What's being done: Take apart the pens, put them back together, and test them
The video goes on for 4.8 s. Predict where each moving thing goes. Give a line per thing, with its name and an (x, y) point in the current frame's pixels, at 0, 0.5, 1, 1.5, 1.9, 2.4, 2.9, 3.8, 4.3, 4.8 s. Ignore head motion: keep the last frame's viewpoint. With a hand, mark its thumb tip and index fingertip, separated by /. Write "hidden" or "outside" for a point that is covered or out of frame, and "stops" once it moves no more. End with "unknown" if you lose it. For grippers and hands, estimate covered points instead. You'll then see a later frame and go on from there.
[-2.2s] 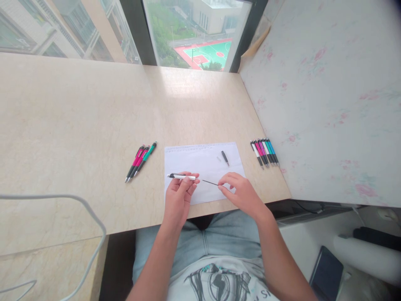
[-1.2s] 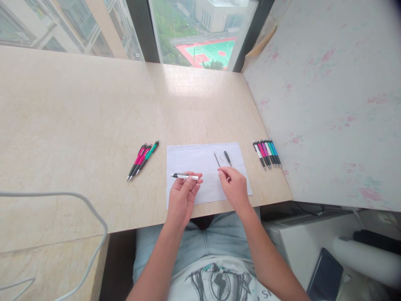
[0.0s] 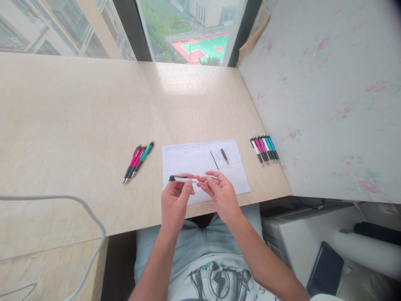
white pen barrel: (184, 179) (185, 179) (185, 179) (184, 179) (182, 178) (187, 173) (199, 159) stops
small white plastic clicker piece: hidden (210, 176) (210, 170) (208, 159) stops
right hand: (209, 177)/(207, 175) (211, 173)/(211, 180) (211, 169)/(210, 170) (209, 160)/(208, 160) (210, 164)/(207, 163) (206, 183)/(202, 177) (231, 176)/(225, 175) (230, 176)/(224, 175) (227, 175)/(220, 174) (226, 176)/(219, 173)

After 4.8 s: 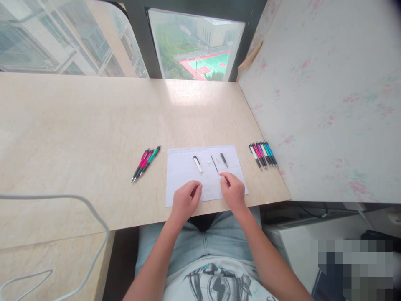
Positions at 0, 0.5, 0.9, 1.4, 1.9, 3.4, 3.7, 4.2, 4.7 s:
white pen barrel: (198, 164) (198, 163) (196, 168) (187, 179) (189, 180) (192, 181) (190, 180) stops
left hand: (201, 187)/(202, 190) (197, 187)/(200, 189) (192, 183)/(195, 184) (188, 178)/(192, 177) (189, 179)/(193, 178) (192, 180)/(194, 180) (189, 180)/(192, 179) stops
right hand: (225, 179)/(219, 176) (199, 171)/(201, 169) (203, 176)/(202, 176) (210, 168)/(208, 163) (208, 165)/(207, 167) (209, 178)/(208, 180) (217, 174)/(220, 169) (219, 172)/(218, 174) (217, 171)/(216, 173)

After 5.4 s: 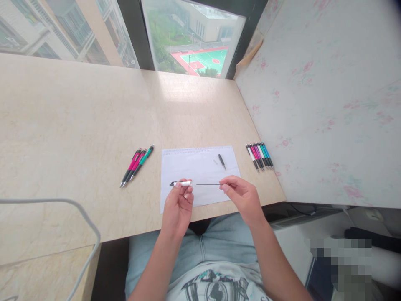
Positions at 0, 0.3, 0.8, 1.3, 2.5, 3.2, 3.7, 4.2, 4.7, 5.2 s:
white pen barrel: (181, 183) (182, 184) (189, 186) (192, 188) (182, 184) (183, 186) (187, 188) (189, 187) (185, 185) (184, 185)
thin ink refill: hidden hidden hidden hidden (186, 181) (198, 192) (198, 201) (195, 195) (190, 189) (195, 185)
black pen grip with tip: (222, 161) (222, 161) (222, 161) (222, 161) (222, 161) (222, 161) (222, 161) (222, 161) (222, 161) (222, 171)
small metal spring: (216, 162) (216, 162) (216, 162) (216, 162) (213, 164) (217, 180) (211, 186) (209, 184) hidden hidden
left hand: (181, 183)/(184, 181) (182, 184)/(186, 182) (189, 186)/(193, 184) (194, 188)/(196, 186) (181, 184)/(183, 181) (186, 186)/(188, 184) (190, 188)/(193, 185) (190, 187)/(193, 185) (186, 185)/(189, 184) (186, 185)/(189, 183)
right hand: (223, 186)/(221, 184) (226, 183)/(222, 181) (218, 185)/(215, 184) (217, 184)/(215, 188) (214, 166)/(212, 168) (222, 183)/(218, 182) (216, 189)/(212, 187) (209, 188)/(206, 180) (224, 167)/(225, 165) (230, 174)/(228, 171)

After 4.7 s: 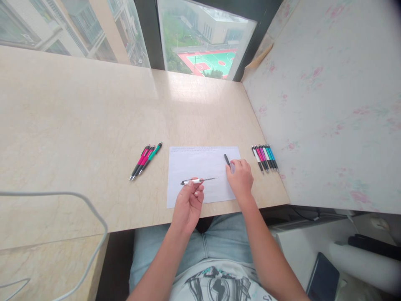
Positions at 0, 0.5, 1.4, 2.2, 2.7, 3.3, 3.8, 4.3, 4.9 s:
white pen barrel: (192, 181) (192, 181) (197, 183) stops
black pen grip with tip: (227, 161) (229, 169) (217, 183) (218, 183) (220, 186) stops
left hand: (193, 181)/(196, 180) (193, 181)/(196, 180) (201, 183)/(202, 181) (203, 184)/(204, 182) (205, 187)/(207, 184) stops
right hand: (229, 166)/(230, 164) (236, 173)/(234, 170) (226, 185)/(223, 182) (227, 185)/(224, 182) (228, 184)/(229, 194) (229, 180)/(228, 193) (225, 185)/(224, 186) (225, 184)/(226, 192) (226, 183)/(228, 198)

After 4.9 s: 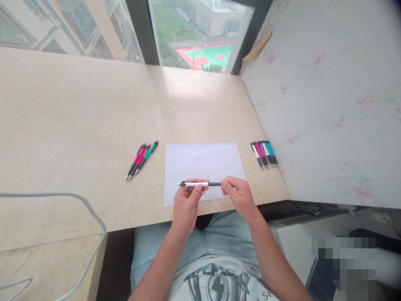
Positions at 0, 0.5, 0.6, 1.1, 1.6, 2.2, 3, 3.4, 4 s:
white pen barrel: (194, 184) (230, 176) (246, 168) (262, 169) (262, 168) (261, 168) (251, 158) (247, 148) (233, 146)
black pen grip with tip: (216, 184) (217, 188) (224, 178) (243, 175) (242, 175) (242, 175) (241, 171) (226, 145) (220, 146)
left hand: (202, 186)/(202, 182) (223, 189)/(228, 180) (217, 185)/(222, 175) (193, 176)/(197, 171) stops
right hand: (223, 181)/(225, 196) (229, 173)/(219, 177) (250, 162)/(239, 167) (276, 158)/(266, 171) (276, 157)/(266, 171) (275, 158)/(267, 170) (252, 147)/(245, 148) (228, 138)/(229, 144) (217, 139)/(220, 148)

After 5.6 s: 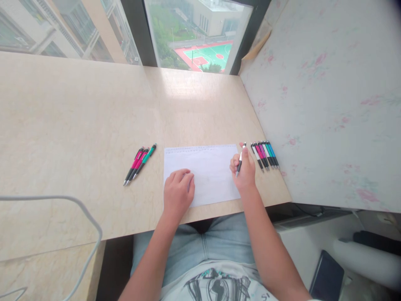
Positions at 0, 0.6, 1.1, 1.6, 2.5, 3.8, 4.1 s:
white pen barrel: (242, 153) (245, 162) (232, 164) (228, 160) (254, 152) stops
black pen grip with tip: (239, 168) (237, 182) (232, 181) (232, 175) (259, 163) stops
green pen with black grip: (146, 160) (146, 160) (146, 160) (146, 160) (146, 160) (147, 157) (155, 161)
left hand: (192, 180)/(195, 177) (192, 179)/(195, 176) (192, 179)/(194, 176) (192, 179)/(194, 176) (192, 179)/(194, 176) (148, 172)/(146, 164) (150, 168)/(148, 164)
right hand: (246, 147)/(239, 144) (241, 158)/(245, 149) (229, 173)/(232, 159) (229, 172)/(232, 172) (259, 162)/(258, 161) (228, 176)/(225, 176) (229, 176)/(225, 176)

